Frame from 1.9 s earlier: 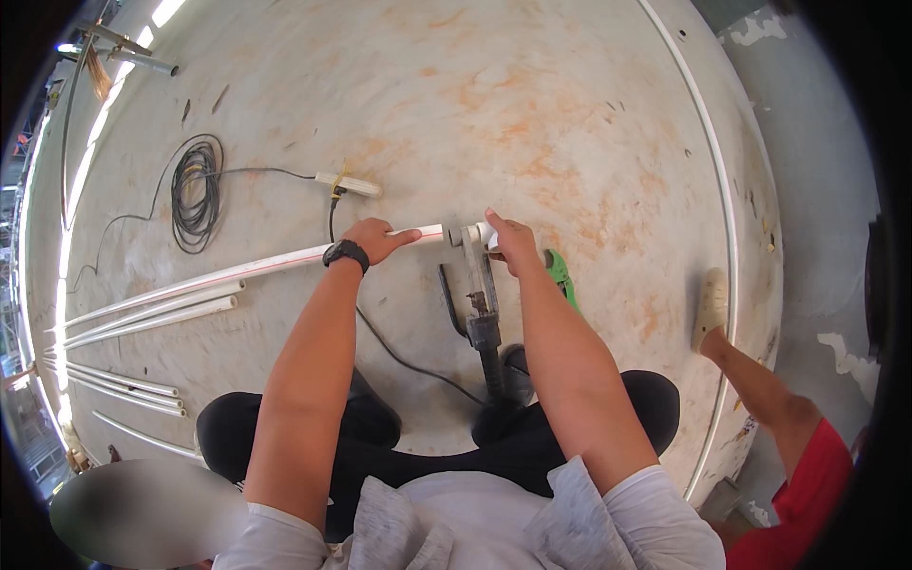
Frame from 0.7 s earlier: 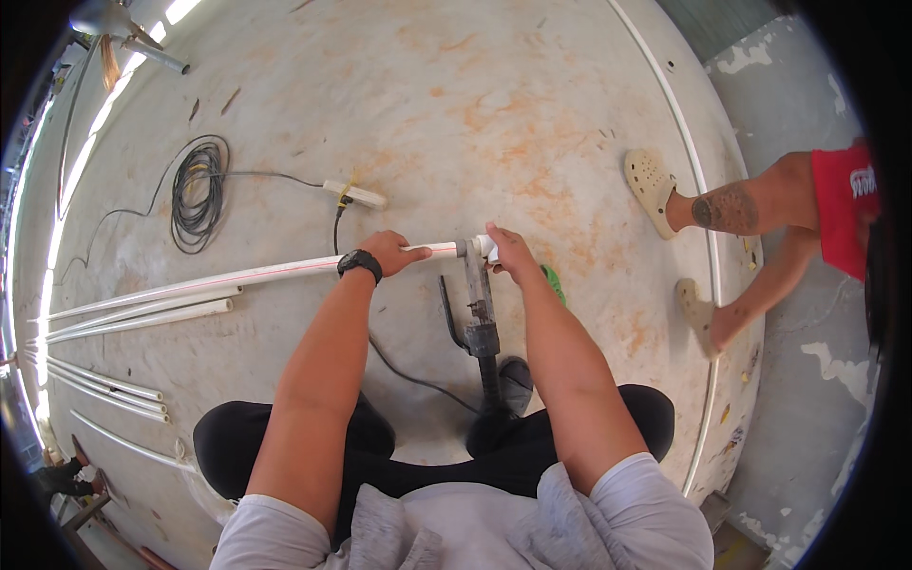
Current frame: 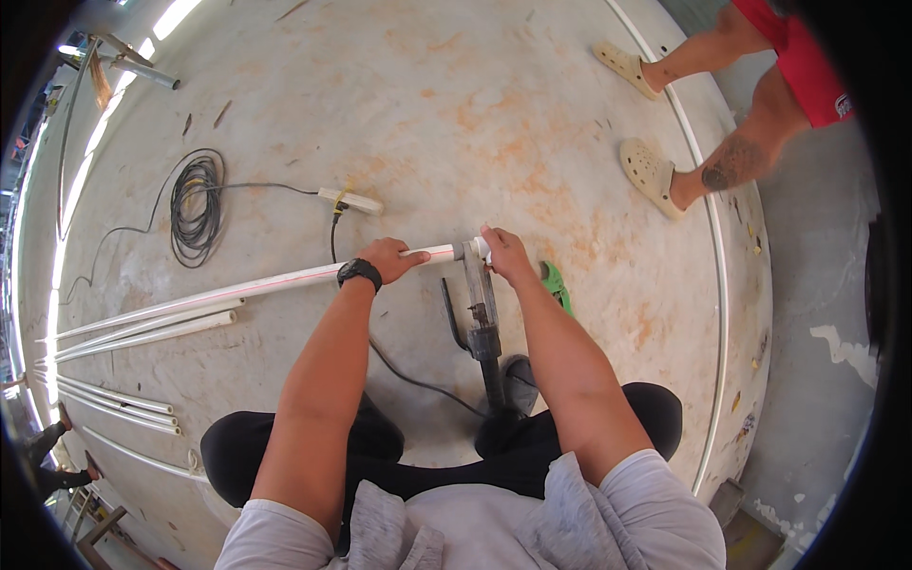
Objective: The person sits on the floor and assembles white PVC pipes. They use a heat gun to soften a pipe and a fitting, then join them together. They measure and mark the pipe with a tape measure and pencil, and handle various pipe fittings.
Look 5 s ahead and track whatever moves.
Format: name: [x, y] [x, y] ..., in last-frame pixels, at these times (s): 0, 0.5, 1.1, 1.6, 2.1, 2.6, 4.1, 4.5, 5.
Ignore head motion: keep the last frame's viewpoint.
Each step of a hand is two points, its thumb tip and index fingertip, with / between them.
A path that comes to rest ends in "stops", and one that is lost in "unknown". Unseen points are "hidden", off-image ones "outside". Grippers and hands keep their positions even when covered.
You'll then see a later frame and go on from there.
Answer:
left hand: [429, 256]/[402, 258] [430, 258]/[403, 258] [430, 260]/[406, 259] [430, 263]/[406, 259] [430, 265]/[408, 260] [430, 264]/[410, 259] [370, 289]/[357, 278] [366, 279]/[358, 273] [365, 277]/[360, 273]

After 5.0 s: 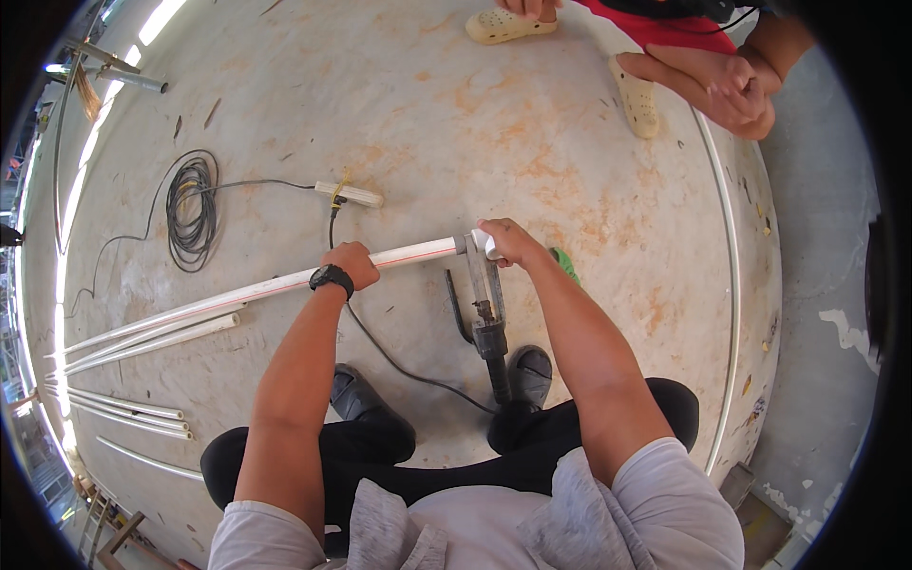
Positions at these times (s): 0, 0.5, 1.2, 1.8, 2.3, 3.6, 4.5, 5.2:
long white pipe with red stripe: [274, 286] [272, 287] [272, 288] [261, 291] [249, 293] [269, 288] stops
left hand: [368, 272]/[362, 267] [367, 270]/[365, 265] [368, 269]/[367, 264] [379, 272]/[371, 259] [283, 271]/[304, 277] [280, 259]/[293, 272] [291, 260]/[295, 271] [290, 260]/[294, 271]

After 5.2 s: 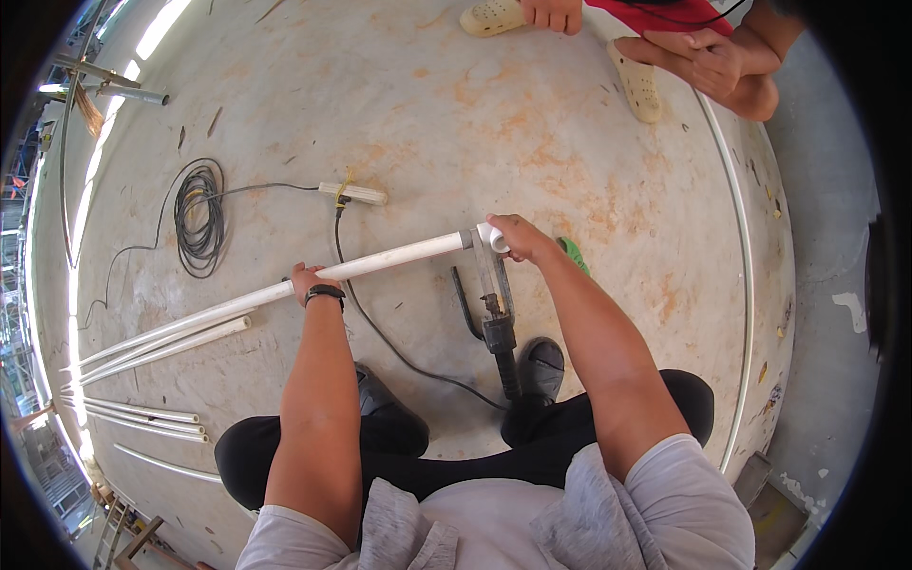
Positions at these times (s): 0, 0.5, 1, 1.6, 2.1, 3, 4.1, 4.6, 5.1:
long white pipe with red stripe: [276, 291] [276, 290] [238, 303] [285, 287] [291, 284] [280, 287] [285, 287] [284, 280] [268, 272]
left hand: [300, 262]/[304, 273] [301, 263]/[309, 268] [321, 251]/[337, 268] [320, 252]/[340, 259] [321, 252]/[327, 261] [297, 253]/[317, 266] [311, 264]/[320, 262] [316, 245]/[323, 264] [293, 237]/[303, 256]
right hand: [488, 216]/[489, 241] [487, 217]/[492, 241] [502, 209]/[504, 229] [499, 214]/[503, 233] [495, 212]/[500, 227] [493, 213]/[496, 228] [491, 214]/[494, 228] stops

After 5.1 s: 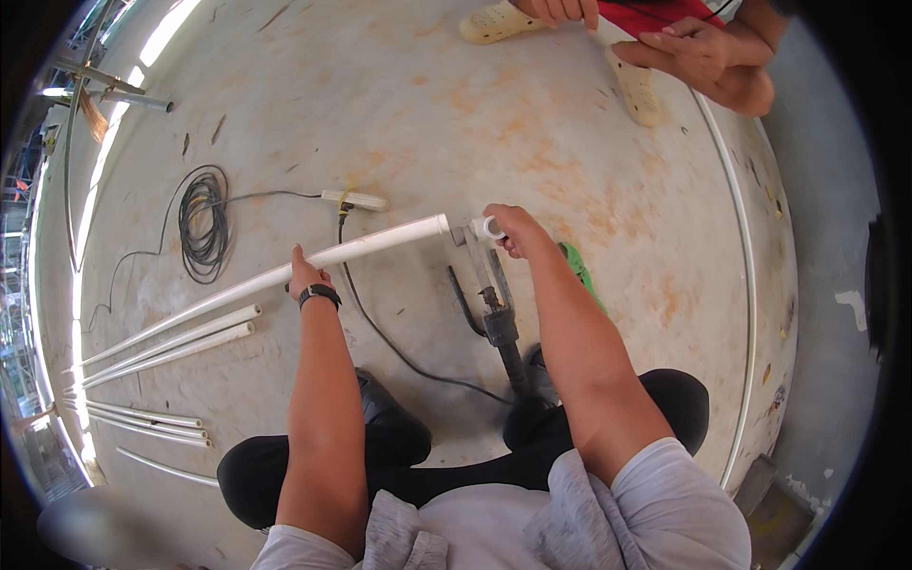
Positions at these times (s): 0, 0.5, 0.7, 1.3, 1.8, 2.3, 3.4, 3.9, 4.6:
long white pipe with red stripe: [271, 278] [263, 269] [262, 267] [253, 256] [249, 260] [245, 263] [237, 271] [231, 274] [231, 277]
white elbow fitting: [486, 228] [477, 196] [488, 180] [458, 180] [452, 186] [441, 190] [423, 204] [414, 206] [412, 213]
left hand: [295, 243]/[305, 262] [284, 236]/[293, 250] [280, 237]/[290, 243] [266, 227]/[275, 233] [269, 230]/[279, 235] [268, 227]/[274, 235] [267, 236]/[267, 245] [257, 239]/[259, 246] [248, 244]/[256, 257]
right hand: [486, 212]/[489, 228] [478, 181]/[479, 194] [488, 173]/[485, 173] [461, 164]/[452, 167] [453, 173]/[451, 175] [444, 172]/[446, 174] [418, 193]/[423, 193] [409, 195]/[411, 196] [406, 191]/[408, 200]

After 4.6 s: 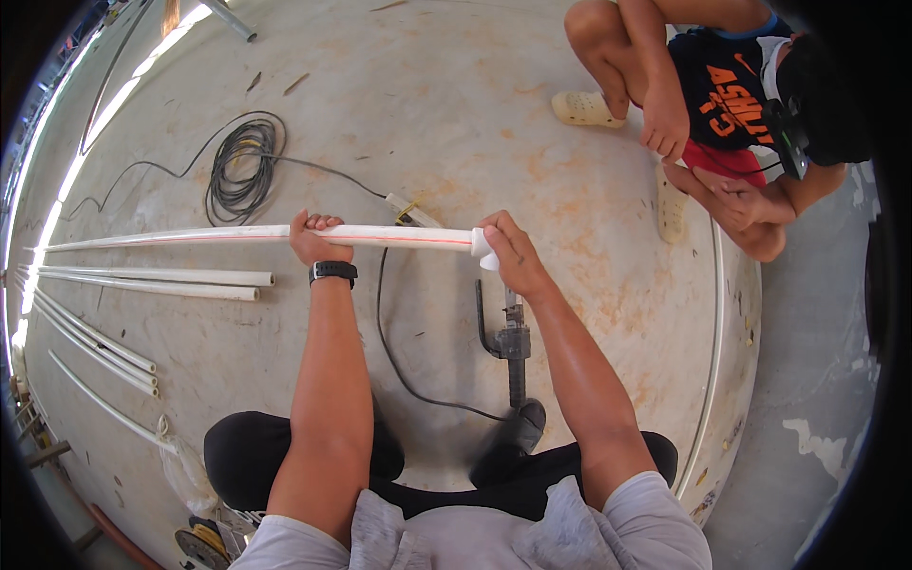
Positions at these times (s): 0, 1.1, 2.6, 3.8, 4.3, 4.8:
long white pipe with red stripe: [271, 234] [273, 231] [313, 223] [268, 227] [269, 216] [272, 216]
white elbow fitting: [483, 247] [479, 245] [482, 240] [495, 241] [508, 226] [499, 223]
left hand: [302, 209]/[305, 225] [302, 208]/[306, 222] [262, 201]/[267, 206] [295, 208]/[306, 215] [282, 193]/[297, 202] [275, 199]/[294, 199]
right hand: [488, 227]/[481, 234] [479, 225]/[477, 236] [499, 180]/[479, 250] [505, 183]/[462, 217] [527, 176]/[510, 201] [515, 389]/[526, 358]

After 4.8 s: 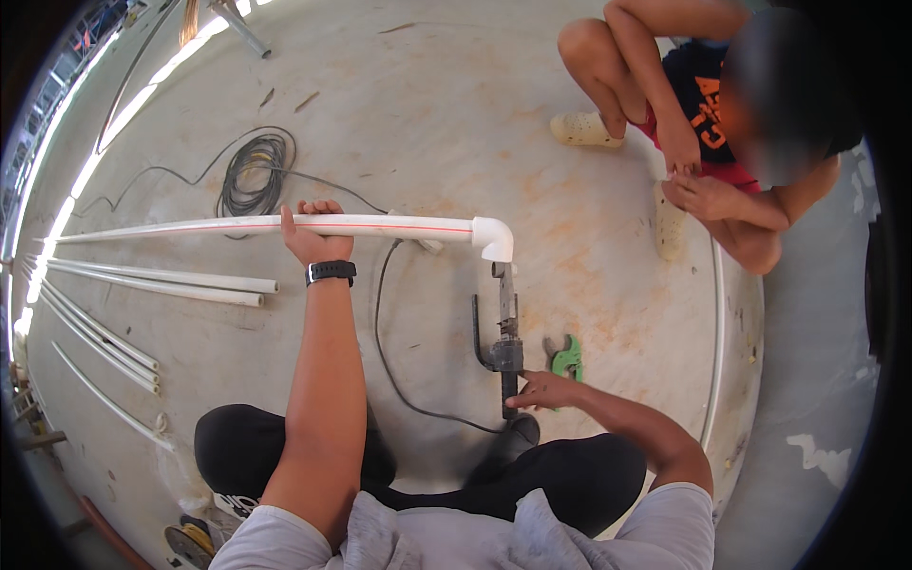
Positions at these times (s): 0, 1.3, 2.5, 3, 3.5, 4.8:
long white pipe with red stripe: [278, 224] [385, 323] [529, 366] [520, 361] [507, 356] [478, 335]
white elbow fitting: [494, 238] [604, 360] [748, 376] [736, 377] [734, 374] [736, 368]
black pipe heating tool: [507, 351] [506, 192] stops
green tape measure: hidden hidden outside [574, 566] outside [535, 331]
left hand: [282, 208]/[300, 209] [475, 314]/[472, 339] [539, 376]/[535, 361] [550, 368]/[549, 360] [546, 372]/[550, 354] [544, 362]/[540, 335]
right hand: [509, 404]/[522, 375] [514, 364]/[513, 343] [578, 557]/[578, 546] outside/[590, 555] [631, 564]/[619, 563] [552, 331]/[554, 338]

